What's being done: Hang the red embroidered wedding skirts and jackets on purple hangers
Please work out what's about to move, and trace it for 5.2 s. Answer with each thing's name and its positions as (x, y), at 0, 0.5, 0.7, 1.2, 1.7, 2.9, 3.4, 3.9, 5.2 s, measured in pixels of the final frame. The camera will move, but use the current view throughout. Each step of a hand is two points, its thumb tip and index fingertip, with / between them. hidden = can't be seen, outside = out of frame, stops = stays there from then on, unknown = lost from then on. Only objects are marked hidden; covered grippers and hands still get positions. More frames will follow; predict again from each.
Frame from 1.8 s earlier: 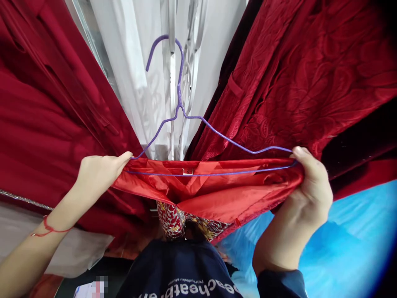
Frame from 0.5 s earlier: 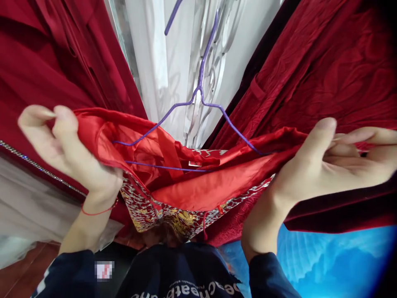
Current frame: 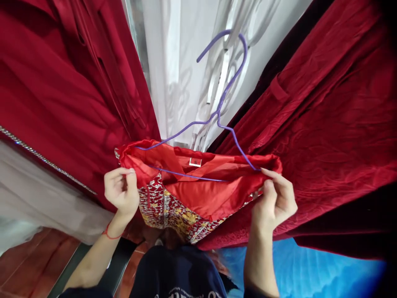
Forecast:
red embroidered skirt: (189, 195) (191, 190) (190, 190) (189, 193) (191, 191) (192, 182) (189, 181) (173, 180) (219, 187)
left hand: (131, 169)/(129, 171) (140, 170)/(147, 157) (144, 169)/(140, 146) (159, 157)/(171, 150) (153, 97)/(154, 87) (155, 205)/(156, 200) (159, 198)/(160, 196) (163, 196)/(166, 197) (166, 138)/(167, 139)
right hand: (264, 180)/(266, 169) (212, 181)/(227, 159) (188, 172)/(225, 151) (183, 160)/(208, 141) (185, 161)/(209, 144) (163, 191)/(162, 195) (151, 195)/(149, 201) (156, 160)/(155, 163) (167, 182)/(159, 183)

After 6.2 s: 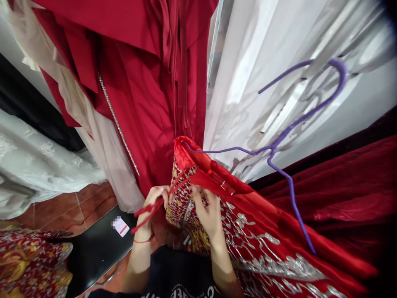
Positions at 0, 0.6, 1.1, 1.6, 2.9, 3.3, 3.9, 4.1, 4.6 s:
red embroidered skirt: (242, 232) (232, 234) (232, 234) (224, 230) (227, 229) (225, 227) (229, 230) (232, 232) (216, 221)
right hand: (193, 189)/(190, 188) (180, 192)/(178, 190) (175, 215)/(168, 217) (166, 215)/(164, 190) (161, 202)/(166, 224) (154, 199)/(161, 221) (192, 195)/(187, 214) (188, 195)/(188, 206) (176, 192)/(177, 195)

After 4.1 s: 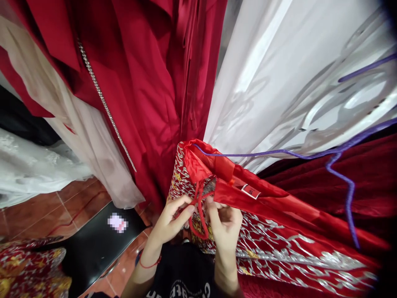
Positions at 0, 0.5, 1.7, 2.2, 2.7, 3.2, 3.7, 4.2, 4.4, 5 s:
red embroidered skirt: (264, 236) (244, 225) (264, 233) (271, 243) (254, 237) (250, 232) (267, 240) (270, 242) (263, 238) (268, 239)
left hand: (192, 207)/(193, 215) (194, 208)/(193, 217) (200, 208)/(201, 206) (186, 206)/(189, 205) (172, 182)/(174, 185) (177, 186)/(177, 190) (208, 186)/(206, 186) (201, 180)/(203, 181) (193, 185)/(193, 188) (186, 175)/(186, 185)
right hand: (209, 198)/(207, 210) (194, 195)/(194, 199) (200, 203)/(202, 185) (230, 217)/(222, 213) (263, 223)/(254, 223) (262, 232)/(254, 234) (216, 201)/(213, 186) (216, 199)/(206, 194) (214, 202)/(205, 204) (204, 213)/(192, 210)

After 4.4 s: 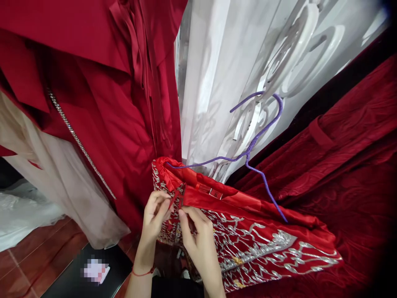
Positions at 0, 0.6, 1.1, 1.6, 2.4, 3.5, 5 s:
red embroidered skirt: (230, 234) (235, 232) (229, 231) (230, 230) (215, 228) (221, 229) outside
left hand: (168, 199)/(169, 202) (160, 190)/(162, 200) (177, 244)/(173, 226) (171, 207)/(174, 213) (149, 180)/(153, 180) (158, 181)/(151, 164) (98, 262)/(110, 245)
right hand: (187, 210)/(180, 215) (178, 224)/(167, 224) (181, 226)/(170, 217) (185, 214)/(178, 207) (217, 210)/(214, 208) unknown

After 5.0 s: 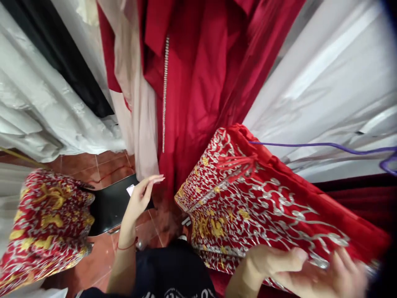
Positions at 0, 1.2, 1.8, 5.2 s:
red embroidered jacket: (48, 223) (6, 225) outside (167, 202)
left hand: (155, 182)/(162, 177) (15, 244)/(19, 241) outside/(3, 231) (176, 236)/(180, 249)
right hand: (298, 255)/(332, 260) (17, 258)/(27, 246) outside/(1, 220) (216, 248)/(221, 252)

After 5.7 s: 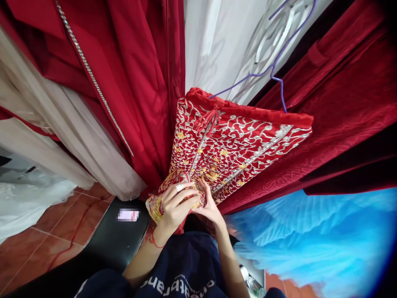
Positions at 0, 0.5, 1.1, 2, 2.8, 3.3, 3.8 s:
red embroidered skirt: (228, 147) (228, 147) (228, 147) (241, 150) (224, 147) (240, 133) (240, 133)
red embroidered jacket: (171, 203) (178, 191) (187, 180) (145, 151) (194, 110) (240, 97) (233, 99)
purple wire hanger: (274, 66) (274, 66) (274, 66) (274, 66) (270, 71) (265, 72) (265, 72)
left hand: (194, 196)/(205, 198) (148, 180)/(152, 169) (161, 172)/(155, 148) (128, 106)/(122, 109) (211, 101)/(207, 100) (234, 102)/(226, 104) (206, 94)/(208, 90)
right hand: (193, 202)/(199, 179) (217, 178)/(215, 180) (206, 148)/(203, 144) (195, 98)/(195, 93) (281, 90)/(273, 98) (254, 107)/(247, 107) (256, 96)/(254, 101)

